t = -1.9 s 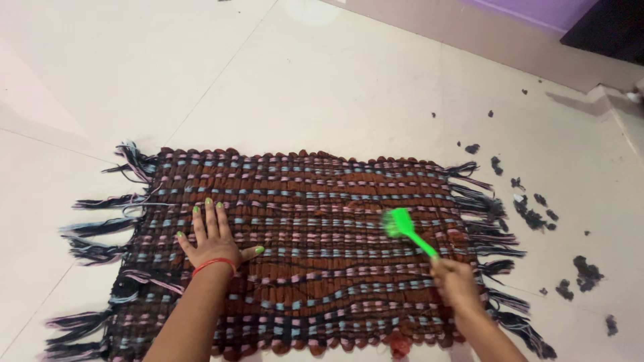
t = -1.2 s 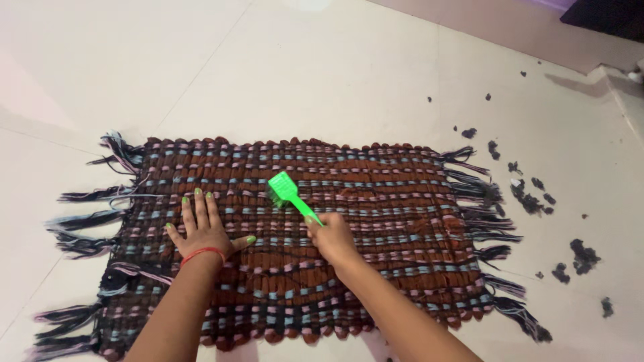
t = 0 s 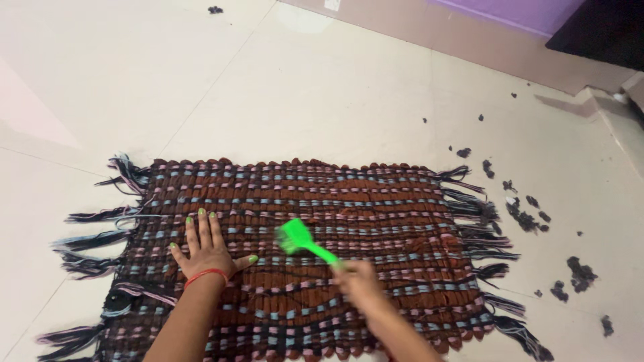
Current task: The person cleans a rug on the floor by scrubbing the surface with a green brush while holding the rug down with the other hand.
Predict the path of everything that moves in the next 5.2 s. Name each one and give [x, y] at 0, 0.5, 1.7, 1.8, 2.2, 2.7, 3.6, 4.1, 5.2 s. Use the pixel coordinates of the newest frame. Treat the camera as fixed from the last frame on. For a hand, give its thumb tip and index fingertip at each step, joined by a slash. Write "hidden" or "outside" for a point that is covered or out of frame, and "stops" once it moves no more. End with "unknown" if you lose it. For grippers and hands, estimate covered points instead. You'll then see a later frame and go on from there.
green scrub brush: [306, 243] [436, 234] [408, 228] [370, 227] [311, 251] [459, 230] [435, 211] [278, 198] [282, 224]
right hand: [336, 270]/[332, 281] [447, 260]/[443, 276] [416, 263]/[408, 271] [384, 264]/[376, 275] [345, 278]/[342, 282] [454, 261]/[449, 267] [450, 236]/[444, 242] [300, 225]/[296, 231] [312, 244]/[307, 254]

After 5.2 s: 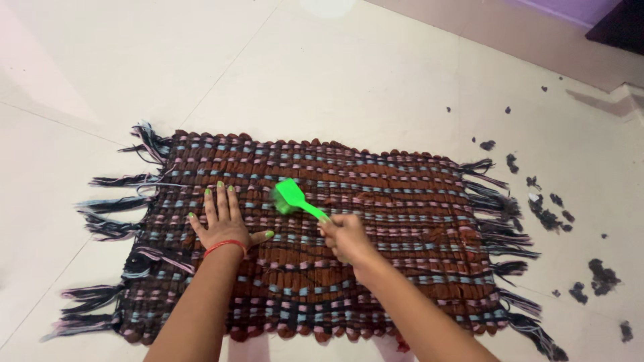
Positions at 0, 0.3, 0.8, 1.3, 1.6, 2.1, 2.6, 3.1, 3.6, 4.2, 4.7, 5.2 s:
green scrub brush: [300, 202] [380, 207] [383, 213] [402, 238] [448, 241] [337, 242] [439, 213] [341, 206] [417, 221] [363, 228] [445, 243] [329, 219]
left hand: [273, 235]/[230, 187] [273, 235]/[230, 187] [264, 225]/[262, 187] [306, 272]/[273, 206] [307, 273]/[272, 205] [309, 270]/[273, 205] [308, 269]/[272, 206] [269, 241]/[271, 218] [264, 240]/[272, 213] [281, 264]/[268, 201] [268, 253]/[268, 196] [264, 247]/[269, 198]
right hand: [328, 224]/[323, 234] [414, 233]/[407, 243] [403, 249]/[406, 241] [433, 261]/[432, 278] [471, 268]/[474, 269] [367, 263]/[373, 253] [453, 243]/[457, 245] [362, 229]/[362, 235] [436, 243]/[438, 251] [393, 246]/[396, 256] [469, 268]/[471, 276] [354, 243]/[353, 253]

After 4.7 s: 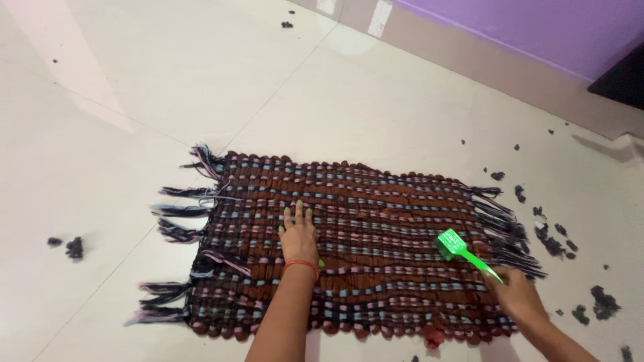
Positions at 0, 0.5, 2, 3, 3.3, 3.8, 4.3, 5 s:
green scrub brush: [462, 251] [362, 228] [466, 224] [467, 212] [390, 176] [386, 188] [405, 169] [419, 183]
left hand: [308, 259]/[307, 209] [305, 254]/[308, 210] [316, 262]/[308, 205] [320, 265]/[307, 206] [320, 264]/[308, 206] [319, 265]/[309, 206] [314, 262]/[308, 204] [309, 256]/[308, 204]
right hand: [485, 273]/[487, 280] [386, 249]/[384, 259] [466, 244]/[466, 252] [469, 228]/[465, 235] [396, 200]/[394, 198] [402, 210]/[395, 217] [404, 189]/[398, 193] [430, 202]/[425, 208]

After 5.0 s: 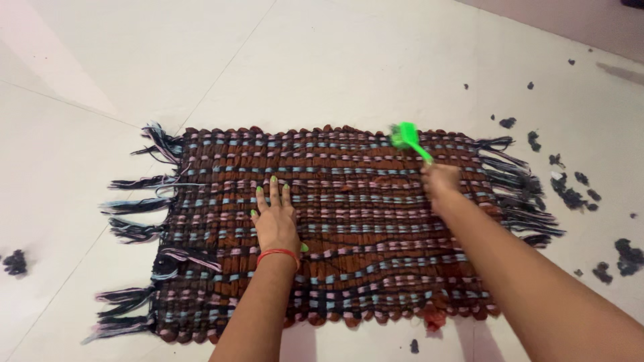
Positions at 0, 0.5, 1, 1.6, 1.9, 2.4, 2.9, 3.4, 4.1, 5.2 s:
green scrub brush: [414, 144] [317, 157] [420, 167] [316, 191] [396, 186] [383, 186] [403, 204] [390, 169] [439, 185] [421, 162]
left hand: [290, 241]/[283, 183] [296, 244]/[285, 184] stops
right hand: [427, 165]/[422, 172] [328, 188]/[323, 192] [443, 197]/[436, 202] [338, 224]/[331, 229] [423, 219]/[416, 225] [388, 224]/[383, 227] [431, 237]/[423, 246] [393, 202]/[386, 201] [470, 216]/[463, 220] [449, 182]/[442, 195]

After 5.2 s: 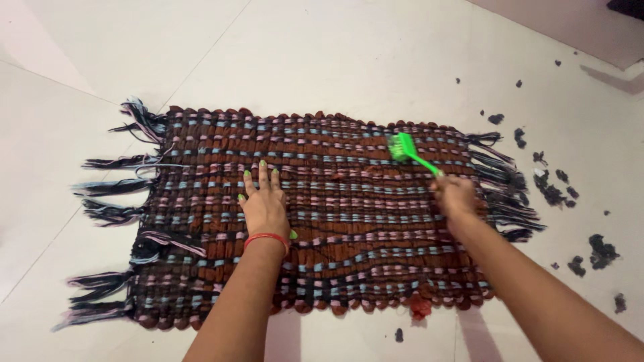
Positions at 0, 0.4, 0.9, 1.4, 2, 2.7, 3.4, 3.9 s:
green scrub brush: [413, 155] [367, 119] [350, 129] [444, 154] [374, 191] [323, 188] [442, 209] [293, 155]
left hand: [286, 237]/[273, 174] [281, 223]/[273, 170] [270, 220]/[275, 176] [275, 221]/[271, 173] [286, 236]/[273, 172] [290, 241]/[272, 171] [278, 235]/[273, 171] [266, 217]/[274, 171]
right hand: [439, 176]/[432, 189] [371, 143]/[368, 150] [372, 151]/[368, 157] [442, 176]/[439, 188] [398, 222]/[394, 227] [350, 216]/[345, 221] [462, 238]/[459, 251] [311, 183]/[307, 195]

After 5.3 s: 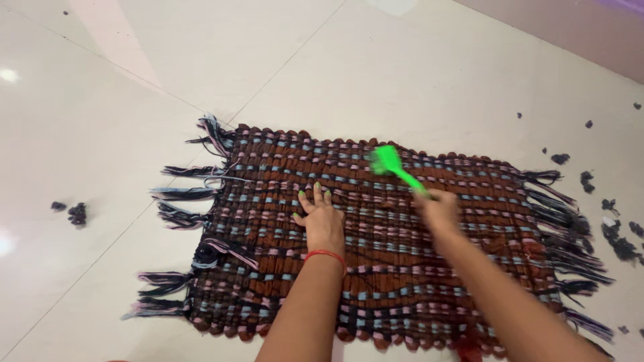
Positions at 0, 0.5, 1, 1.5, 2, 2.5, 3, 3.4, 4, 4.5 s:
green scrub brush: [397, 169] [498, 181] [360, 151] [493, 190] [341, 152] [485, 191] [373, 156] [411, 177] [395, 167] [437, 199]
left hand: [322, 231]/[330, 212] [324, 228]/[325, 213] [319, 229]/[329, 211] [324, 225]/[327, 198] [325, 221]/[329, 195] [323, 229]/[330, 210] [326, 226]/[331, 212] [326, 223]/[332, 208] [326, 218]/[330, 200] [321, 225]/[331, 210]
right hand: [419, 197]/[414, 204] [493, 204]/[495, 211] [376, 171]/[376, 185] [512, 215]/[511, 223] [352, 173]/[351, 181] [505, 222]/[500, 224] [391, 183]/[386, 191] [434, 198]/[434, 204] [406, 200]/[400, 206] [457, 229]/[458, 233]

